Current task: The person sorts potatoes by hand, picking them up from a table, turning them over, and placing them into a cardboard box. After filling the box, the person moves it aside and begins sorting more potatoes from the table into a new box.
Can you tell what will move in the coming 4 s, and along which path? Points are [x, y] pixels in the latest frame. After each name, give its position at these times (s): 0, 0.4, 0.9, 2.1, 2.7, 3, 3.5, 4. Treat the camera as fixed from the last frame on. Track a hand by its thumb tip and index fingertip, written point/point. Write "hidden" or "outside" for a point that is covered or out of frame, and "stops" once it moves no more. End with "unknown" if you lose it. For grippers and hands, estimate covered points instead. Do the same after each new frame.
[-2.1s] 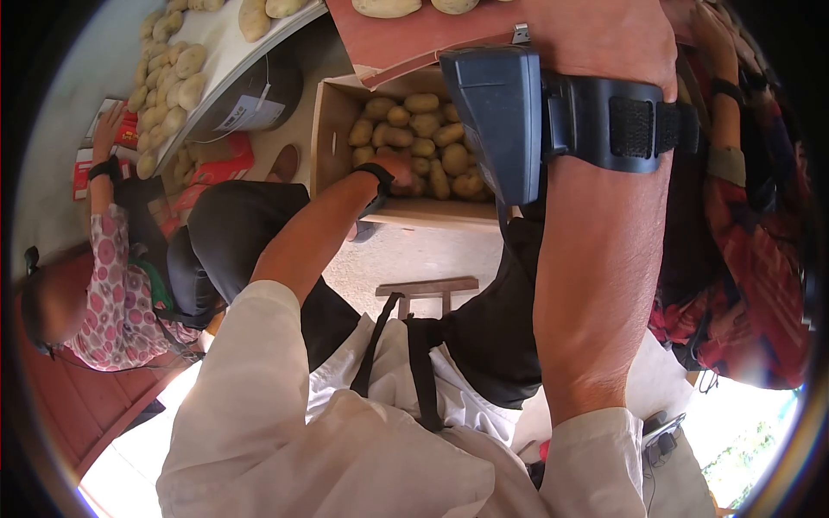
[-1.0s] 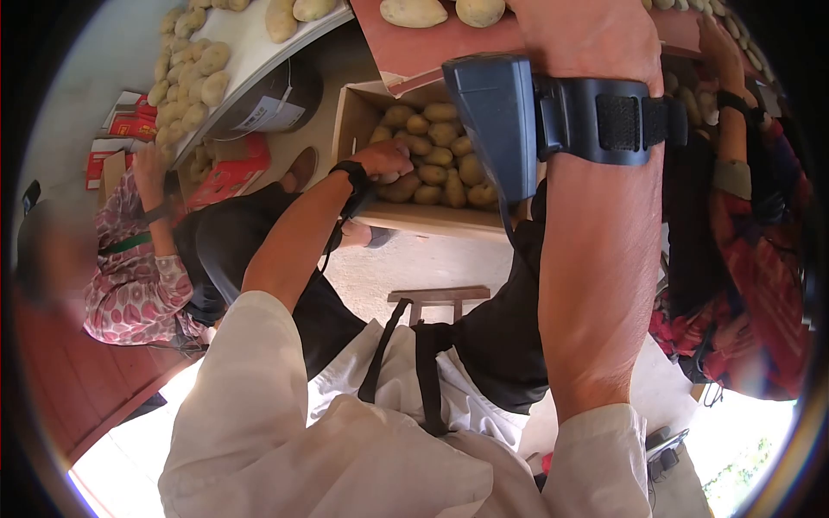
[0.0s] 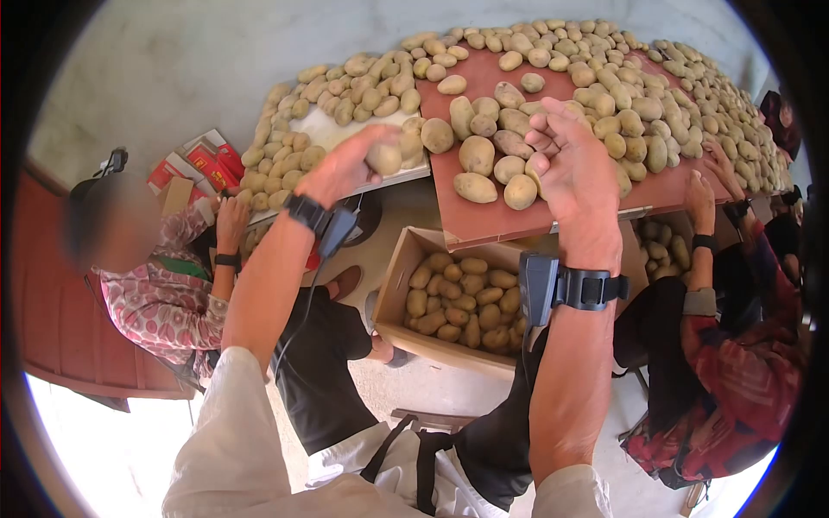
small yellowish potatoes: [387, 155] [405, 107] [413, 97] hidden hidden hidden hidden hidden
left hand: [394, 135]/[400, 135] [403, 84]/[409, 92] [406, 76]/[412, 95] [415, 287]/[416, 287] [441, 294]/[442, 293] [458, 290]/[454, 292] [453, 286]/[450, 283] [438, 280]/[441, 266]

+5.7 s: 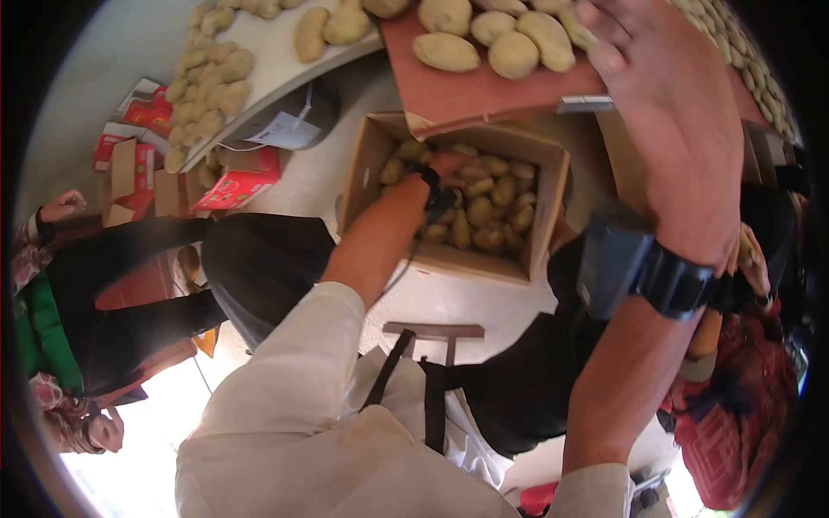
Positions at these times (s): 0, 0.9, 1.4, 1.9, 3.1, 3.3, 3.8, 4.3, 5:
handful of elongated potatoes: hidden [467, 184] [421, 175] [333, 142] outside outside outside hidden hidden
left hand: [466, 186]/[477, 163] [470, 174]/[458, 157] [417, 168]/[408, 154] [322, 136]/[313, 117] outside outside outside [382, 27]/[405, 16] [370, 19]/[391, 5]

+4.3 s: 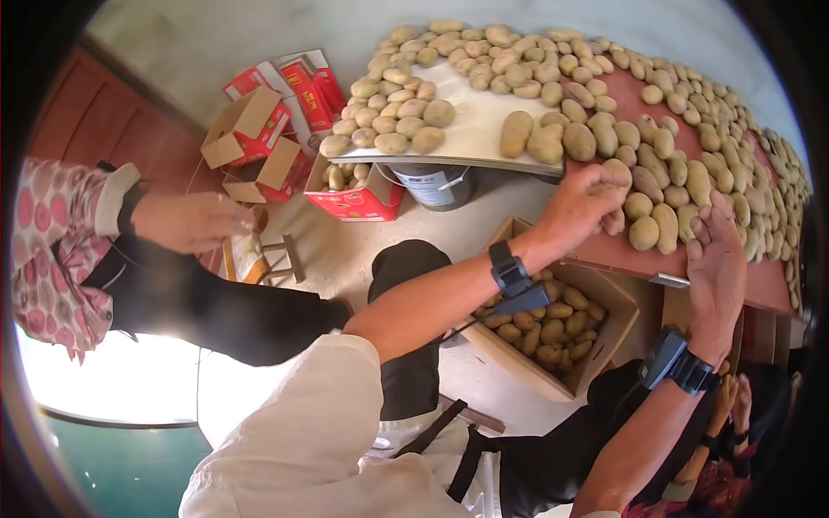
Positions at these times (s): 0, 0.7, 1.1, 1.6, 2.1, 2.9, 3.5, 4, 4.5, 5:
left hand: [623, 197]/[625, 191] [625, 192]/[629, 185] [615, 192]/[622, 178] [604, 176]/[612, 166] [623, 200]/[622, 185] [602, 205]/[601, 191] [535, 139]/[546, 144] [484, 134]/[496, 137] [467, 134]/[485, 139] [474, 139]/[499, 142]
right hand: [715, 213]/[704, 191] [687, 201]/[678, 183] [648, 200]/[634, 191] [659, 203]/[646, 199] [645, 219]/[628, 238] [635, 235]/[624, 259] [539, 346]/[537, 347] [566, 314]/[566, 314] [499, 280]/[505, 270] [494, 275]/[503, 265]

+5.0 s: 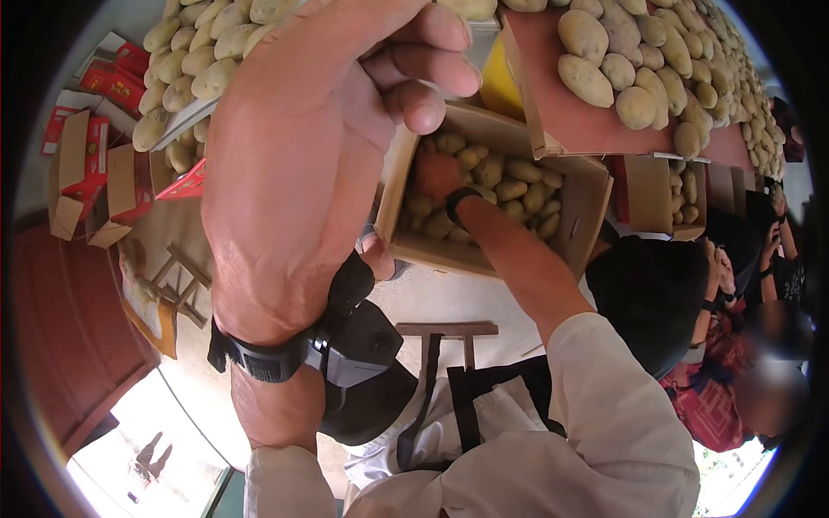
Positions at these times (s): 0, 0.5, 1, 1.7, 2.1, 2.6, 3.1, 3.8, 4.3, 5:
round brownish potato: hidden hidden hidden hidden hidden [487, 264] [618, 165] [711, 185] [675, 151] [547, 110]
large oblong yellow potato: hidden hidden hidden hidden hidden [515, 234] [586, 183] [633, 177] [636, 176] [624, 168]
right hand: [418, 176]/[423, 159] [453, 189]/[447, 171] [468, 202]/[467, 191] [462, 245]/[465, 235] [467, 239]/[466, 226] [483, 249]/[472, 212] [613, 133]/[582, 125] [705, 139]/[646, 127] [717, 140]/[655, 133] [691, 131]/[646, 131]

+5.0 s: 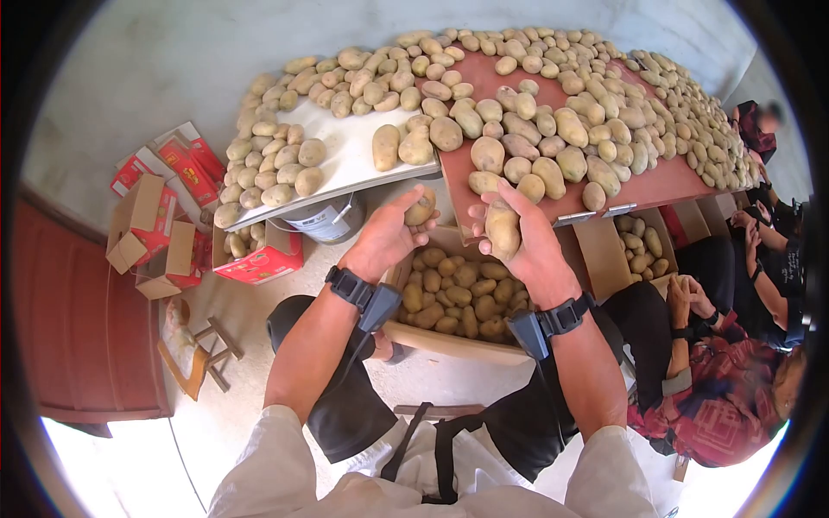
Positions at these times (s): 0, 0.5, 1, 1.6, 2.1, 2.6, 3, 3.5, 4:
round brownish potato: [420, 206] [393, 102] [390, 104] [390, 104] [390, 104] hidden hidden hidden hidden
large oblong yellow potato: [503, 229] [504, 228] [483, 203] [505, 206] [565, 153] [572, 129] stops
left hand: [417, 186]/[431, 195] [403, 133]/[413, 132] [482, 211]/[483, 202] [479, 216]/[476, 200] [474, 207]/[473, 201] [478, 235]/[477, 232] [477, 311]/[473, 305] [456, 354]/[445, 345] [452, 357]/[446, 338]
right hand: [505, 182]/[488, 198] [508, 181]/[492, 194] [497, 187]/[493, 175] [513, 203]/[512, 194] [571, 161]/[577, 152] [567, 168]/[567, 158] [569, 222]/[558, 207] [522, 275]/[510, 263] [496, 293]/[485, 279]

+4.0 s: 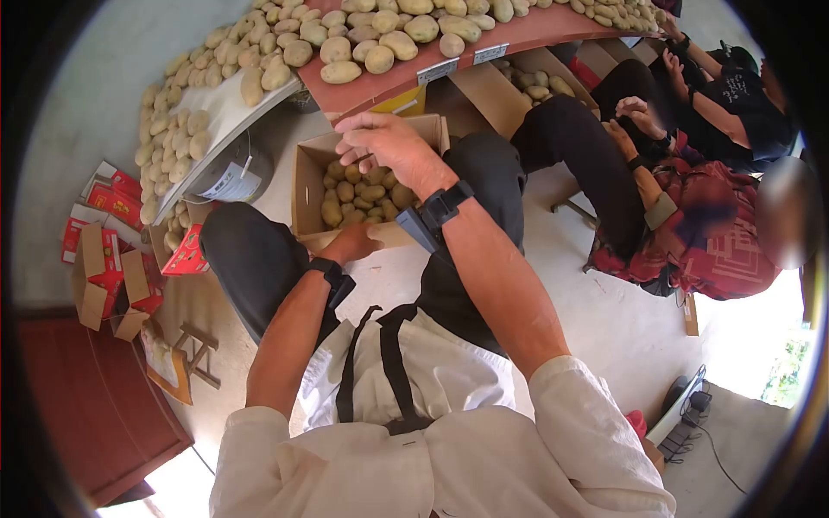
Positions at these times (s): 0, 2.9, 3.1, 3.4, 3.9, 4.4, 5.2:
right hand: [347, 141]/[338, 137] [324, 152]/[314, 150] [329, 161]/[320, 159] [330, 182]/[323, 177] [327, 192]/[319, 190] [326, 197]/[321, 195] [330, 204]/[323, 199]

